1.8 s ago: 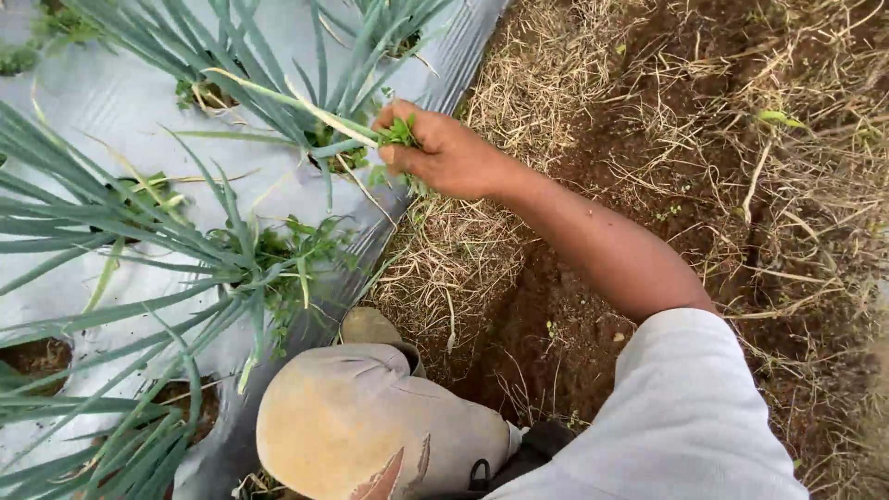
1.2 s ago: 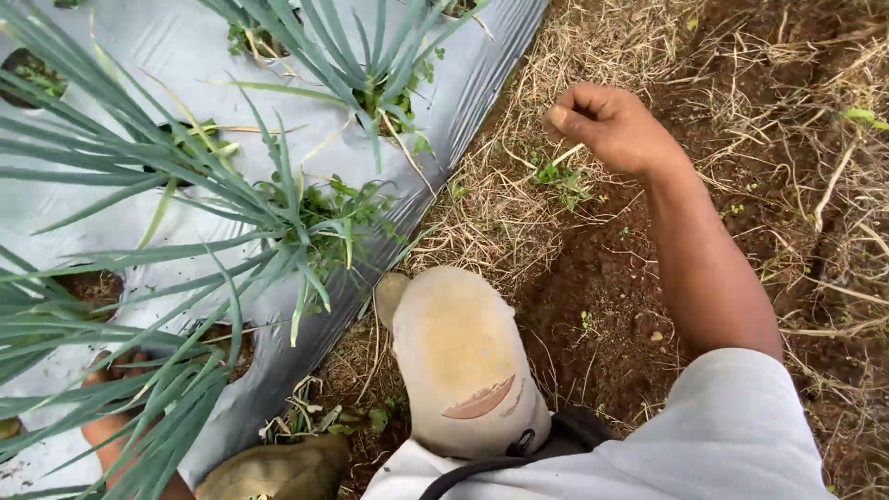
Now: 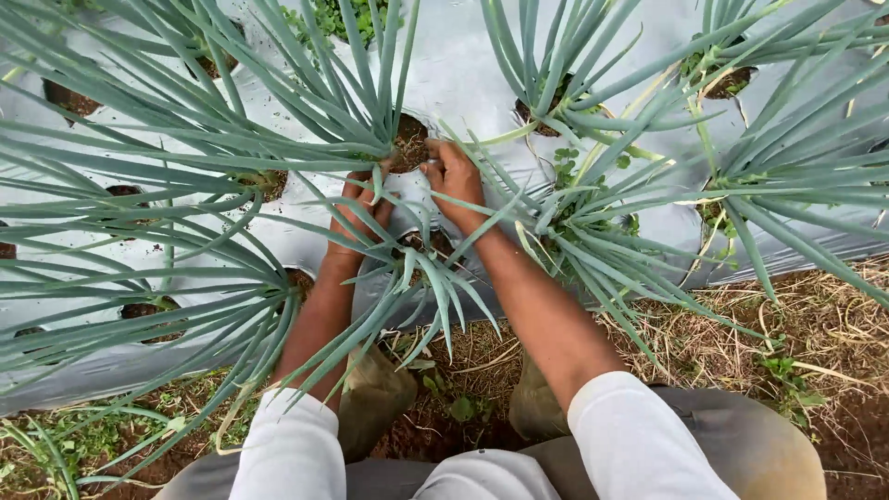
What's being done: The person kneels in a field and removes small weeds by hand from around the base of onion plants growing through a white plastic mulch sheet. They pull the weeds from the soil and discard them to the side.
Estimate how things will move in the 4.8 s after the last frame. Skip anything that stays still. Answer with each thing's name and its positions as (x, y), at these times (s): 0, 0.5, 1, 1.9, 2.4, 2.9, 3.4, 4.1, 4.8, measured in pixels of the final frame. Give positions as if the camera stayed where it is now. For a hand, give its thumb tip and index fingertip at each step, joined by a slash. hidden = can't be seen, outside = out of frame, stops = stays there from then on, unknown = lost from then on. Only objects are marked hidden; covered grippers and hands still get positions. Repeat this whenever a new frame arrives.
single green onion leaf: hidden hidden hidden hidden hidden hidden hidden (467, 147) (481, 226)
left hand: (396, 194)/(384, 163) (379, 191)/(367, 162) (385, 190)/(360, 155) (388, 192)/(370, 159) (392, 172)/(382, 172) (381, 171)/(360, 166) (380, 169)/(377, 158) (371, 166)/(365, 152) (375, 171)/(370, 162)
right hand: (423, 164)/(427, 139) (384, 173)/(387, 171) (387, 160)/(360, 134) (427, 148)/(421, 149) (422, 149)/(419, 147) (406, 165)/(407, 158) (387, 161)/(394, 161) (417, 148)/(422, 151) (455, 234)/(458, 233)

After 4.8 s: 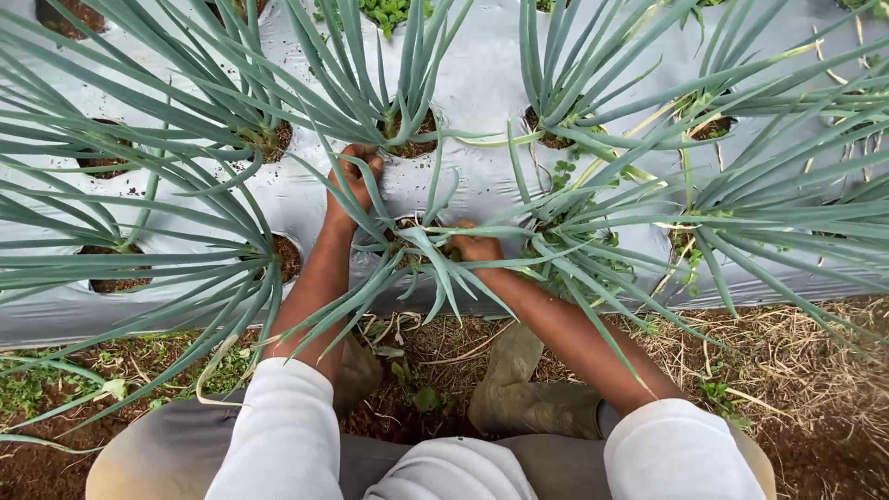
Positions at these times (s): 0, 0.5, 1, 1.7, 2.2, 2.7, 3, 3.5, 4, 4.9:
single green onion leaf: (469, 233) (428, 380) (428, 380) hidden hidden hidden hidden hidden hidden hidden
bunch of clover-like weeds: (381, 10) (381, 10) (381, 10) outside outside (441, 7) (433, 24) (438, 22) (457, 8) (442, 16)
left hand: (378, 162)/(374, 152) (369, 167)/(357, 151) (385, 106)/(370, 80) (419, 109)/(409, 65) (420, 109)/(404, 63) (407, 110)/(403, 63) (426, 117)/(405, 70) (423, 124)/(409, 80) (427, 126)/(407, 79) (417, 120)/(412, 81)
right hand: (445, 236)/(447, 236) (472, 338)/(480, 334) (475, 98)/(477, 89) (466, 53)/(468, 51) (453, 28)/(460, 28) outside (454, 89)/(450, 60) (440, 59)/(451, 60) outside (461, 49)/(462, 56)

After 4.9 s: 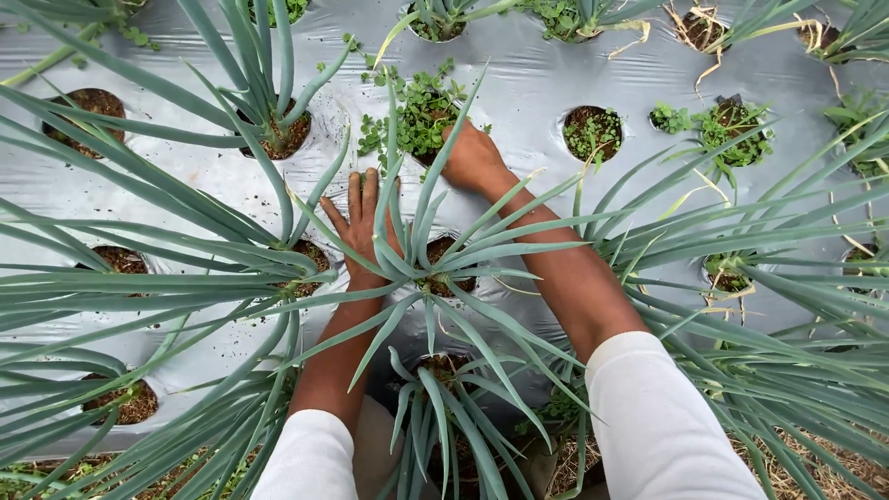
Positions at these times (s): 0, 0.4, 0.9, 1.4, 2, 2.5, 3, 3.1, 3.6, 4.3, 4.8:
bunch of clover-like weeds: (421, 114) (436, 111) (430, 115) (428, 111) (519, 62) (435, 102) (434, 100) (434, 94) (428, 109) (424, 102) (418, 105)
left hand: (400, 214)/(393, 178) (397, 218)/(392, 180) (402, 216)/(397, 179) (405, 215)/(396, 176) (419, 218)/(395, 175) stops
right hand: (442, 144)/(445, 149) (468, 94)/(472, 101) (455, 157)/(459, 145) (454, 146)/(447, 143) (495, 74)/(498, 61) (459, 115)/(463, 117) (466, 111)/(460, 111) (459, 101)/(452, 98) (463, 127)/(459, 126) (453, 131)/(445, 119) (445, 135)/(428, 108)

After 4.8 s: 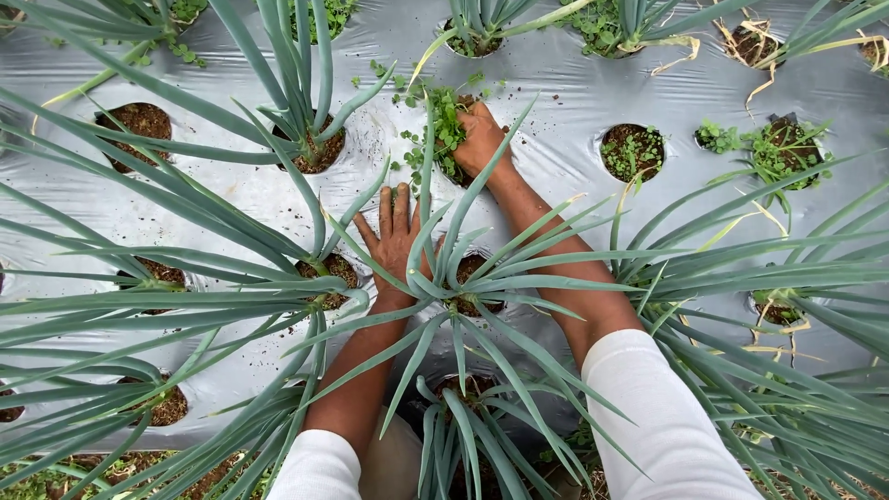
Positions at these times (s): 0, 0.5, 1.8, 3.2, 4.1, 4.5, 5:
bunch of clover-like weeds: (443, 122) (431, 129) (452, 126) (440, 123) (433, 143) (490, 83) (466, 99)
right hand: (470, 151)/(453, 125) (461, 145)/(450, 130) (454, 167)/(472, 137) (471, 146)/(465, 137) (445, 167)/(434, 133) (493, 110)/(499, 94) (474, 129)/(473, 117)

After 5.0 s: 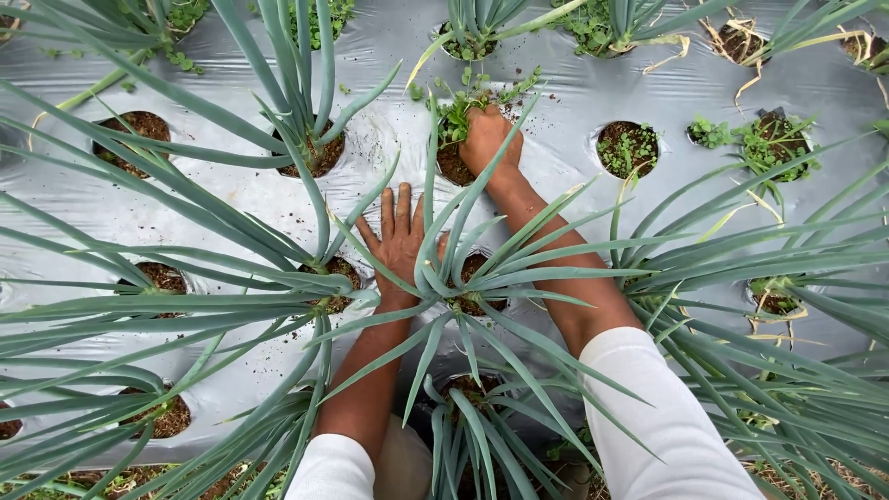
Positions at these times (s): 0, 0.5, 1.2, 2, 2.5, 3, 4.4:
bunch of clover-like weeds: (465, 108) (496, 94) (459, 133) (448, 145) (446, 141) (472, 123) (463, 133)
right hand: (474, 138)/(473, 126) (483, 127)/(498, 120) (479, 162)/(485, 143) (469, 176)/(469, 159) (459, 173)/(466, 164) (491, 142)/(489, 136) (477, 164)/(482, 158)

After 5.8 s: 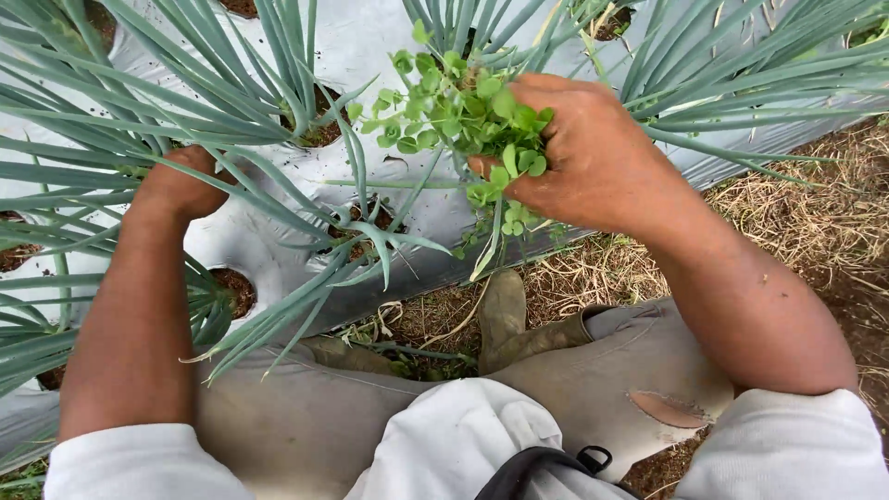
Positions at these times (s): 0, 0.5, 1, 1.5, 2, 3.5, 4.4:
bunch of clover-like weeds: (469, 118) (861, 102) (764, 219) (704, 240) stops
tuft of thin leafy weeds: hidden (509, 186) (509, 186) (509, 186) (509, 186) (491, 222) (443, 327)
left hand: (231, 172)/(217, 169) (421, 273)/(403, 234) (436, 345)/(464, 322) (625, 248)/(626, 241) (502, 240)/(495, 234) (443, 191)/(449, 188) (444, 214)/(446, 198)
right hand: (489, 171)/(505, 152) (792, 109)/(797, 123) (845, 249)/(863, 234) (837, 276)/(856, 258) (626, 234)/(617, 224) (500, 188)/(503, 197) (454, 320)/(459, 309)

